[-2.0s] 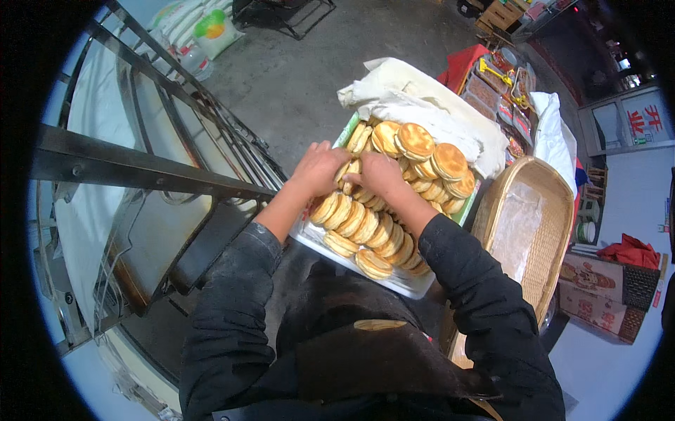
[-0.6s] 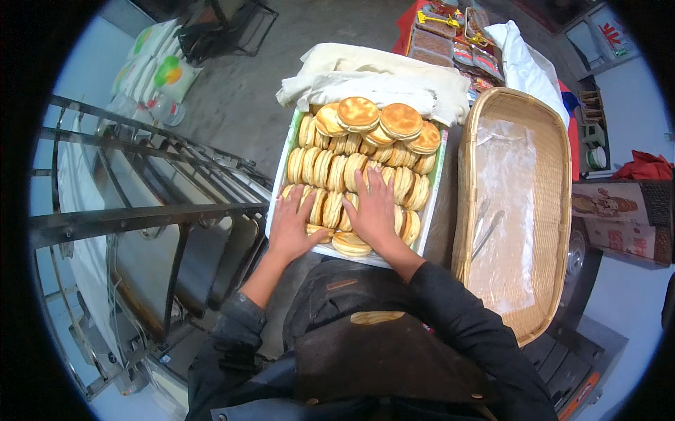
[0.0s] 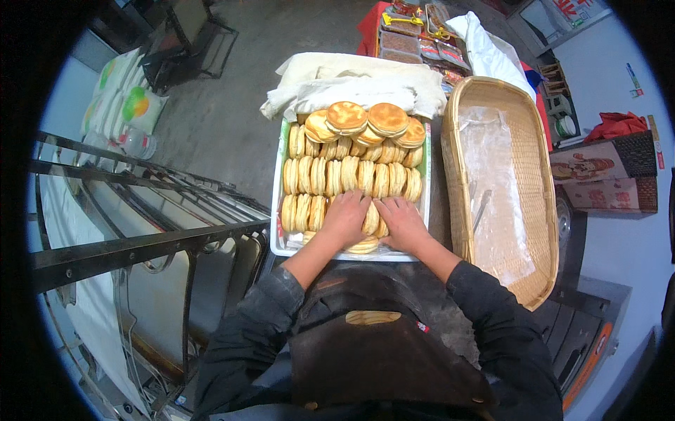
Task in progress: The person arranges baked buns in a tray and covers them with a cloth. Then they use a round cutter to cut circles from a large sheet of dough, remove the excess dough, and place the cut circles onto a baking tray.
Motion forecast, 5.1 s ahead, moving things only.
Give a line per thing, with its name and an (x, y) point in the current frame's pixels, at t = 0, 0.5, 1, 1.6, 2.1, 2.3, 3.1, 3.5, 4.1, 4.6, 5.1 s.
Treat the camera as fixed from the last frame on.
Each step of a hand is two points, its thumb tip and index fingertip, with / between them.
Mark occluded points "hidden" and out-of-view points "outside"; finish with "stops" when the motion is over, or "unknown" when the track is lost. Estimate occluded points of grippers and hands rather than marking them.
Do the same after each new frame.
cream cloth: (359, 69) (359, 69) (359, 69) (359, 69) (357, 61) (367, 28) (359, 152) (363, 152) (356, 168) (357, 163) (369, 166)
white cloth: (348, 95) (348, 95) (348, 95) (348, 95) (360, 80) (372, 41) hidden hidden hidden hidden (366, 104)
left hand: (362, 229)/(366, 200) (357, 230)/(367, 199) (325, 221)/(313, 192) (294, 121)/(283, 91) (293, 84)/(288, 70) (273, 52)/(269, 35) (297, 216)/(277, 174) (287, 169)/(283, 154) (277, 249)/(278, 237) (300, 80)/(303, 66) (234, 136)/(238, 145)
right hand: (384, 236)/(377, 200) (381, 224)/(379, 208) (365, 237)/(350, 202) (413, 101)/(420, 75) (419, 81)/(422, 70) (452, 73)/(452, 59) (414, 229)/(414, 213) (412, 137)/(418, 110) (445, 234)/(440, 218) (420, 100)/(421, 90) (532, 162)/(516, 167)

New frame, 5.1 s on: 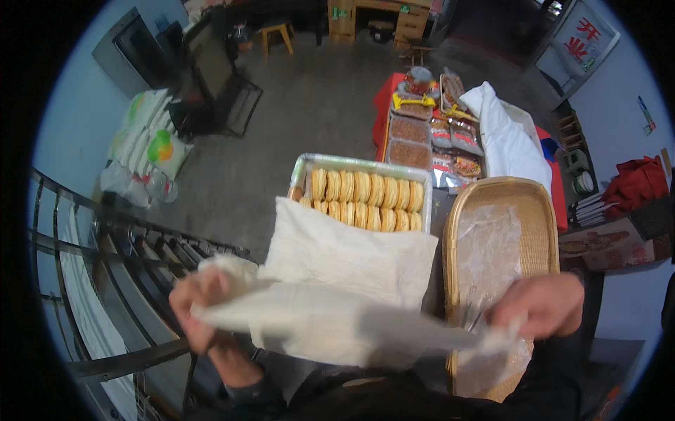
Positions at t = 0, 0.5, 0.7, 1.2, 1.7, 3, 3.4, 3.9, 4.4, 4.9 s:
cream cloth: (343, 321) (344, 338) (344, 338) (344, 338) (344, 338) (329, 325) (319, 414) (337, 391) (359, 305) (345, 309)
white cloth: (348, 258) (351, 263) (352, 270) (349, 273) (362, 241) (369, 214) stops
wicker basket with liner and tongs: (500, 274) (500, 274) (500, 274) (500, 274) (500, 274) (500, 274) (500, 274) (500, 274) (500, 274) (484, 285)
left hand: (223, 290)/(229, 290) (299, 238)/(296, 213) (304, 238)/(301, 228) (277, 236)/(265, 232) (305, 194)/(288, 176) (321, 371)/(311, 346) (281, 382)/(271, 371) (241, 322)/(248, 310) (319, 273)/(307, 241) (425, 368)/(420, 353)
right hand: (503, 335)/(487, 333) (418, 253)/(415, 224) (416, 259)/(417, 243) (428, 236)/(425, 229) (428, 200)/(430, 177) (386, 359)/(382, 353) outside (453, 371)/(451, 359) (394, 320)/(392, 297) (525, 379)/(522, 374)

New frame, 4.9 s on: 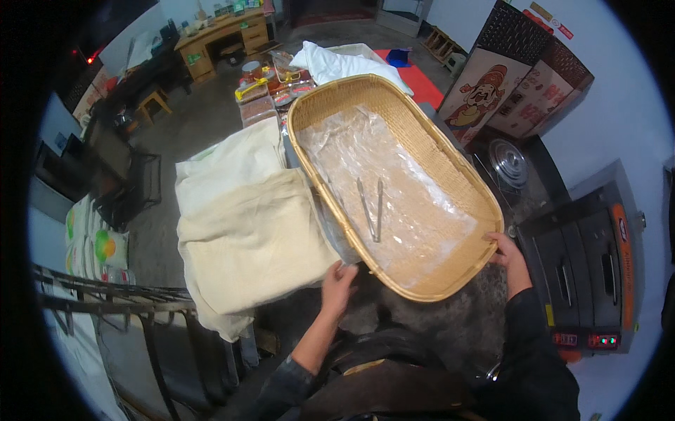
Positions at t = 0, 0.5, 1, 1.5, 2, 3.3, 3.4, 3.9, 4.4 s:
wicker basket with liner and tongs: (390, 187) (396, 251) (421, 333) (328, 277) (307, 275) (299, 376) stops
metal baking tray with browned rim: hidden hidden hidden hidden hidden hidden outside outside (142, 408)
left hand: (349, 269)/(341, 261) (417, 358)/(408, 352) (428, 393)/(419, 388) (345, 363)/(337, 360) (374, 368)/(373, 368) outside outside outside outside
right hand: (486, 235)/(483, 235) (496, 318)/(494, 307) (498, 346)/(497, 339) (373, 294)/(371, 292) (334, 314)/(335, 305) outside (288, 411)/(289, 405) (185, 346)/(190, 337) (153, 349)/(154, 344)

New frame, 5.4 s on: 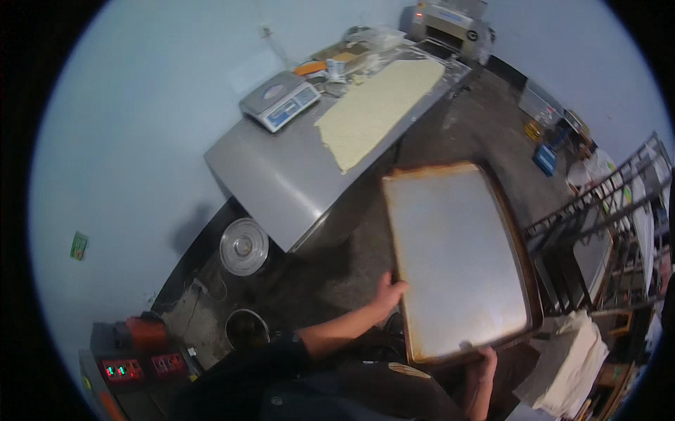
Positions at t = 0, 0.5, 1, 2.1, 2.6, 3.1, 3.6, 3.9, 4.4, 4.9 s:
metal baking tray with browned rim: (459, 261) (272, 213) (280, 211) (272, 225) (272, 188) stops
round dough cutter with bar handle: hidden (314, 89) (314, 89) (314, 89) (317, 88) (358, 95) (329, 113) stops
left hand: (408, 283)/(403, 271) (259, 256)/(256, 252) (249, 241)/(247, 241) (305, 269)/(295, 279) (335, 176)/(322, 173) (363, 171)/(341, 169) (308, 131)/(303, 131) (307, 135)/(307, 135) stops
right hand: (481, 347)/(477, 335) (337, 252)/(332, 254) (325, 245)/(332, 253) (321, 101)/(323, 97) (331, 98)/(333, 97) (376, 98)/(379, 99) (345, 116)/(349, 113) stops

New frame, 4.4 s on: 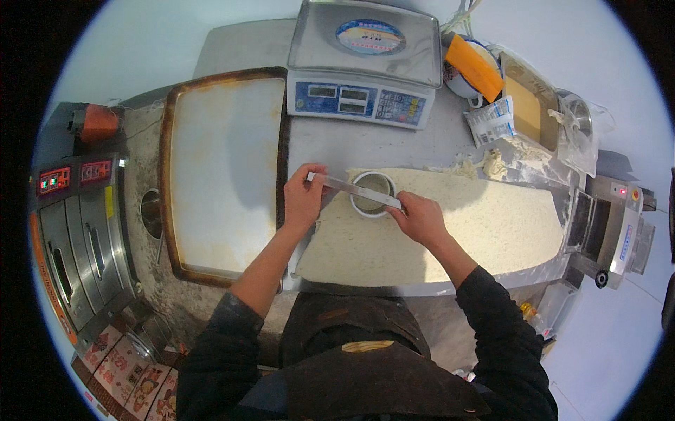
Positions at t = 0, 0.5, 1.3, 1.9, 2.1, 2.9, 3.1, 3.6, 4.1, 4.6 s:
round dough cutter with bar handle: (371, 194) (373, 192) (357, 224) (351, 228) (350, 228) (348, 223) (340, 255) (329, 261) (327, 261) (382, 248)
left hand: (321, 174)/(325, 170) (323, 169)/(322, 164) (328, 199)/(320, 205) (319, 205)/(312, 209) (319, 205)/(312, 208) (316, 212)/(311, 212) (302, 241)/(299, 242) (294, 250)/(292, 250) (294, 253)/(293, 258) (344, 249)/(338, 255)
right hand: (391, 210)/(401, 205) (389, 208)/(400, 203) (383, 219)/(394, 229) (380, 215)/(389, 226) (379, 216)/(388, 226) (379, 216)/(386, 222) (371, 237)/(380, 243) (357, 242)/(367, 246) (355, 247)/(365, 250) (419, 223)/(427, 228)

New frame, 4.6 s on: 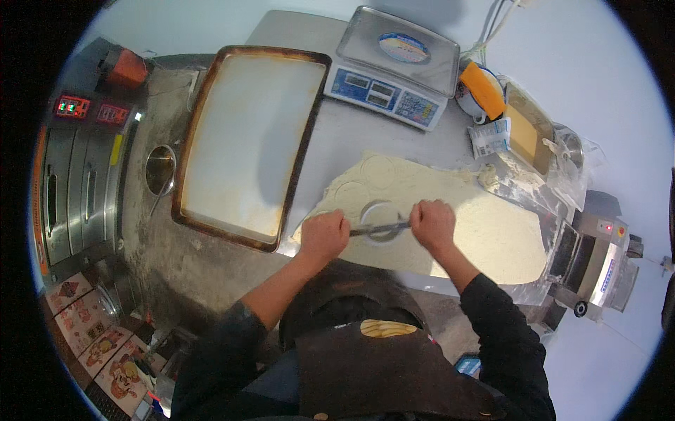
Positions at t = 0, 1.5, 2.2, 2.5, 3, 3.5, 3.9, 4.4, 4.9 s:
round dough cutter with bar handle: (380, 223) (408, 193) (387, 216) (387, 213) (384, 214) (372, 237) (363, 239) (363, 237) (430, 214)
left hand: (344, 220)/(337, 226) (374, 179)/(366, 186) (351, 214)/(346, 222) (352, 208)/(346, 215) (348, 210)/(343, 214) (332, 241)/(329, 246) (321, 245)/(319, 250) (327, 246)/(325, 249) (398, 211)/(391, 216)
right hand: (415, 209)/(421, 216) (435, 173)/(439, 178) (417, 199)/(422, 205) (417, 195)/(422, 201) (414, 201)/(418, 206) (401, 215)/(408, 219) (385, 216)/(393, 220) (389, 220)/(396, 221) (459, 198)/(462, 205)

